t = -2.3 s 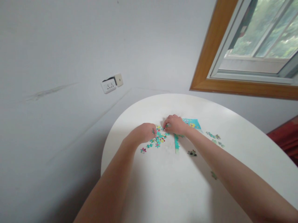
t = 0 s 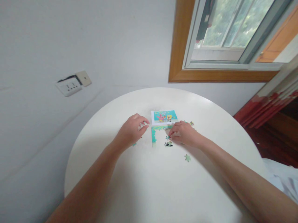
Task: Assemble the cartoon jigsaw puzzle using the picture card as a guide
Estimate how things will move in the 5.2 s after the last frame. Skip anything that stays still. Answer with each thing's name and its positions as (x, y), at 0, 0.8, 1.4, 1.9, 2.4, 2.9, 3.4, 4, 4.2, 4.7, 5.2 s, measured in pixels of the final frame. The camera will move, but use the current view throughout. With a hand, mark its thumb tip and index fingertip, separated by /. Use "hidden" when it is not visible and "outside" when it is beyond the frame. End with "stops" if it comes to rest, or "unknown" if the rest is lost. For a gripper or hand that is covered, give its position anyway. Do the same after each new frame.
teal and white puzzle piece: (168, 138) (153, 129) (133, 127) hidden hidden hidden hidden hidden hidden hidden hidden
left hand: (147, 125)/(148, 125) (122, 124)/(124, 123) (120, 129)/(123, 127) (121, 132)/(124, 131) (123, 132)/(125, 130) (128, 140)/(132, 135) (129, 141)/(133, 139) (131, 140)/(134, 137) (129, 141)/(132, 138) (122, 139)/(127, 137) (122, 141)/(127, 141)
right hand: (171, 138)/(170, 137) (157, 129)/(156, 129) (138, 125)/(135, 125) (129, 127)/(132, 126) (135, 136)/(134, 137) (142, 134)/(140, 135) (142, 140)/(141, 139) (139, 137)/(136, 137) (138, 136)/(136, 136) (136, 139)/(133, 140) (135, 138)/(132, 139)

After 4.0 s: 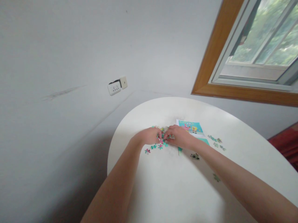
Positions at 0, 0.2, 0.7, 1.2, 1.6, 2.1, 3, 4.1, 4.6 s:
pink puzzle piece: hidden (161, 142) (161, 142) (159, 139) (164, 135) (166, 130) (194, 144) hidden hidden
left hand: (159, 142)/(161, 140) (157, 142)/(159, 140) (152, 139)/(155, 138) (152, 141)/(156, 141) (157, 137)/(160, 137) (166, 129)/(163, 134) (190, 140)/(189, 141) (155, 126)/(154, 128) (155, 126)/(155, 126)
right hand: (168, 140)/(164, 140) (166, 140)/(163, 139) (164, 142)/(161, 142) (163, 141)/(160, 141) (167, 136)/(164, 134) (174, 130)/(170, 128) (205, 145)/(200, 144) (179, 147)/(172, 143) (165, 149)/(161, 145)

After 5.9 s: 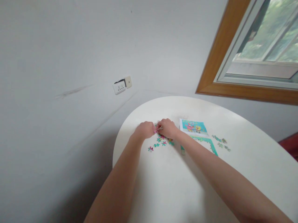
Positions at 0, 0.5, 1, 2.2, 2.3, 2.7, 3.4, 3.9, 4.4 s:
pink puzzle piece with dark markings: (151, 149) (151, 149) (151, 151) (196, 141) (195, 141) stops
small magenta puzzle piece: (156, 130) (155, 129) (158, 125) (190, 138) stops
left hand: (154, 132)/(154, 131) (152, 130)/(153, 129) (155, 126)/(155, 126) (190, 139)/(191, 140) stops
right hand: (159, 131)/(157, 130) (155, 144)/(155, 141) (152, 153)/(150, 153) (201, 143)/(197, 141) (200, 143)/(196, 141) (201, 144)/(197, 141) (198, 144)/(197, 141) stops

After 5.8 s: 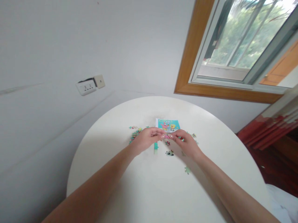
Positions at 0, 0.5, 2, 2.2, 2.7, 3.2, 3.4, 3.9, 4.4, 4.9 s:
pink puzzle piece: (168, 136) (160, 134) (166, 142) (166, 142) (167, 142) stops
small magenta puzzle piece: (164, 136) (158, 133) (164, 140) (164, 140) (165, 140) stops
left hand: (166, 137)/(166, 136) (160, 135)/(159, 135) (164, 139)/(170, 139) (164, 139)/(170, 139) (165, 139)/(171, 138) (169, 139)/(172, 138) (169, 140)/(173, 138) (169, 142)/(173, 138) (167, 141)/(169, 134) (169, 142)/(170, 140)
right hand: (170, 136)/(167, 138) (169, 145)/(167, 142) (168, 148)/(168, 138) (168, 148)/(168, 137) (169, 149)/(168, 136) (172, 149)/(170, 136) (172, 149)/(169, 137) (171, 148)/(169, 138) (173, 141)/(172, 143) (177, 139)/(175, 142)

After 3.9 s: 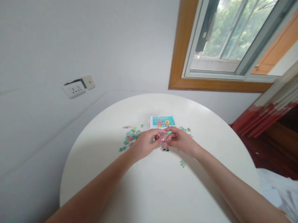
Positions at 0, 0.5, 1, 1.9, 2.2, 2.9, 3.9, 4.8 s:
left hand: (162, 138)/(167, 134) (161, 137)/(162, 131) (163, 139)/(164, 137) (154, 137)/(157, 137) (160, 142)/(162, 140) (159, 141)/(159, 139) (158, 141)/(160, 139) (161, 141)/(162, 141)
right hand: (164, 145)/(163, 134) (167, 138)/(166, 139) (171, 135)/(169, 138) (166, 142)/(164, 141) (166, 141)/(164, 140) (167, 141)/(164, 139) (167, 142)/(165, 141) (168, 142)/(164, 142)

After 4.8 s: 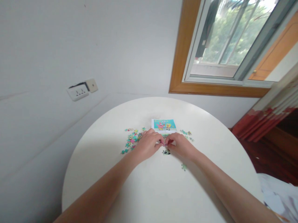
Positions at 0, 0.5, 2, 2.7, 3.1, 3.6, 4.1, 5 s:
pink puzzle piece with dark markings: (166, 144) (167, 137) (172, 136) (171, 138) (165, 140) (166, 148) (163, 147) (164, 146)
pink puzzle piece: (164, 144) (164, 136) (171, 135) (169, 137) (164, 139) (163, 142) stops
pink and green puzzle piece: (133, 141) (133, 141) (133, 141) (131, 142) (156, 145) (164, 146) stops
left hand: (162, 144)/(163, 144) (161, 137)/(161, 137) (135, 130)/(136, 130) (130, 143)/(130, 142) (157, 145)/(156, 145) (161, 144)/(164, 146) (154, 142)/(156, 141) (123, 148)/(128, 144)
right hand: (169, 145)/(166, 145) (168, 138)/(167, 137) (172, 134)/(169, 137) (170, 136)/(168, 139) (168, 142)/(165, 143) (170, 149)/(166, 149) (164, 147)/(163, 146) (166, 147)/(162, 146)

